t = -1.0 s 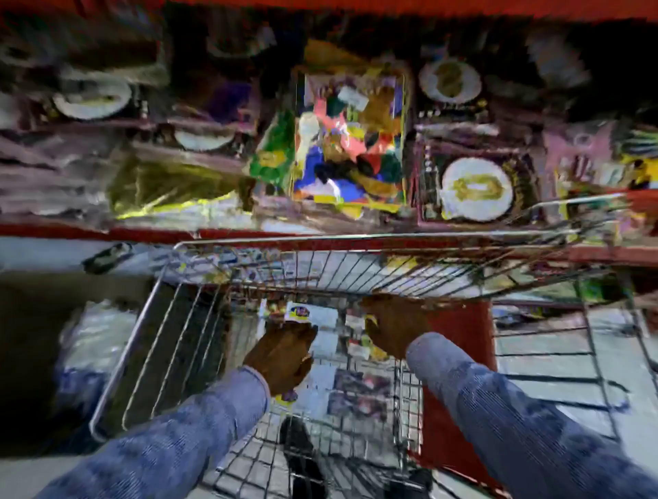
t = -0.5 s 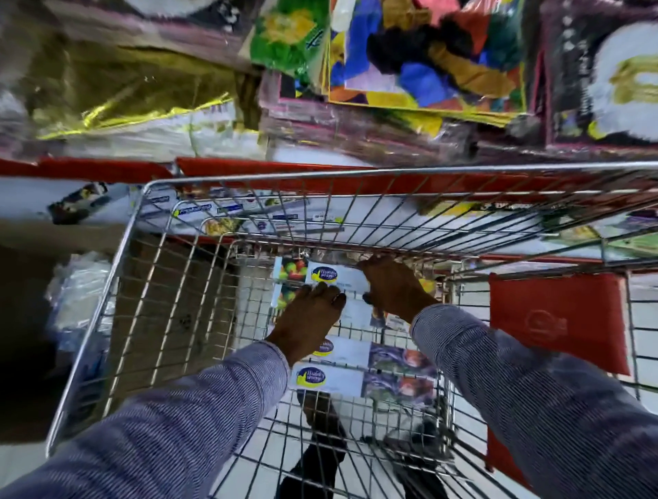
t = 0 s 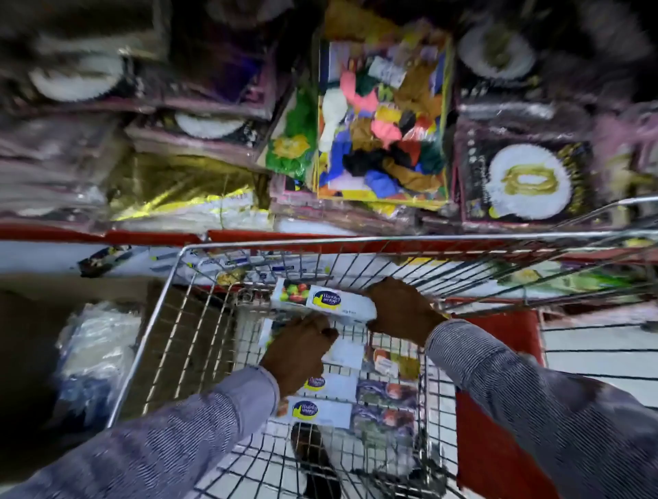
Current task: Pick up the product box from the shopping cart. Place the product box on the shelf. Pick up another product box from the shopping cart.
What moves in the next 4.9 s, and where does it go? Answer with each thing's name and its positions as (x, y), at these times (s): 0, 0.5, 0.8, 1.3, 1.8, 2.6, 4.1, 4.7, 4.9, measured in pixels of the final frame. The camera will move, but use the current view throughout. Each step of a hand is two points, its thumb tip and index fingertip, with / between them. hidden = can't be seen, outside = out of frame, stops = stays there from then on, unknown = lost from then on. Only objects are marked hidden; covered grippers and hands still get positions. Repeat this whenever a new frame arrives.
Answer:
light blue cling film box with fruit pictures: (347, 305) outside hidden outside outside outside outside stops
light blue cling film box with fruit pictures and price sticker: (342, 355) (519, 232) hidden hidden outside outside outside outside outside
left hand: (311, 357)/(331, 326) (473, 248)/(535, 120) unknown
right hand: (368, 326)/(367, 302) (624, 60)/outside unknown

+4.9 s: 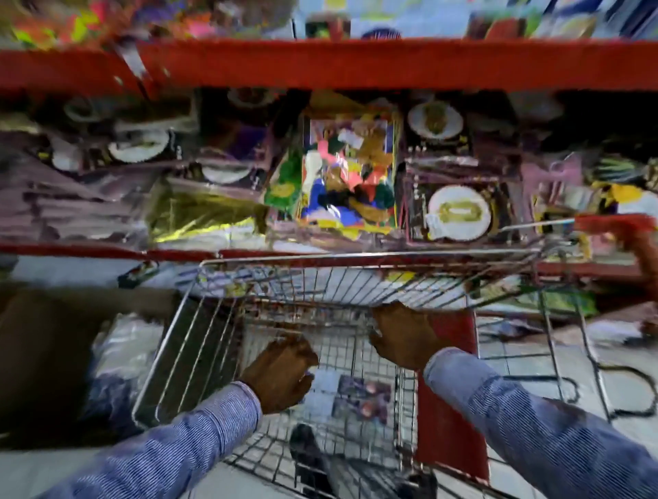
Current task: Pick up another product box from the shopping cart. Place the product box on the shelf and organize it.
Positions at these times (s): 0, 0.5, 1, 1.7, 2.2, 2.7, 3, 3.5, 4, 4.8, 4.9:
light blue wrap box with orange food picture: (337, 383) (323, 381) (327, 378) (334, 230) outside outside outside outside outside outside outside
light blue wrap box with purple vegetable picture: (331, 407) (319, 404) (319, 406) (343, 336) (464, 45) outside outside outside outside outside outside
left hand: (312, 376)/(315, 363) (298, 408)/(300, 400) (286, 419)/(296, 406) (314, 360)/(316, 306) (368, 131)/(355, 65) outside outside outside outside outside outside
right hand: (371, 332)/(372, 318) (339, 390)/(339, 371) (340, 394)/(339, 374) (369, 253)/(379, 223) outside outside outside outside outside outside outside

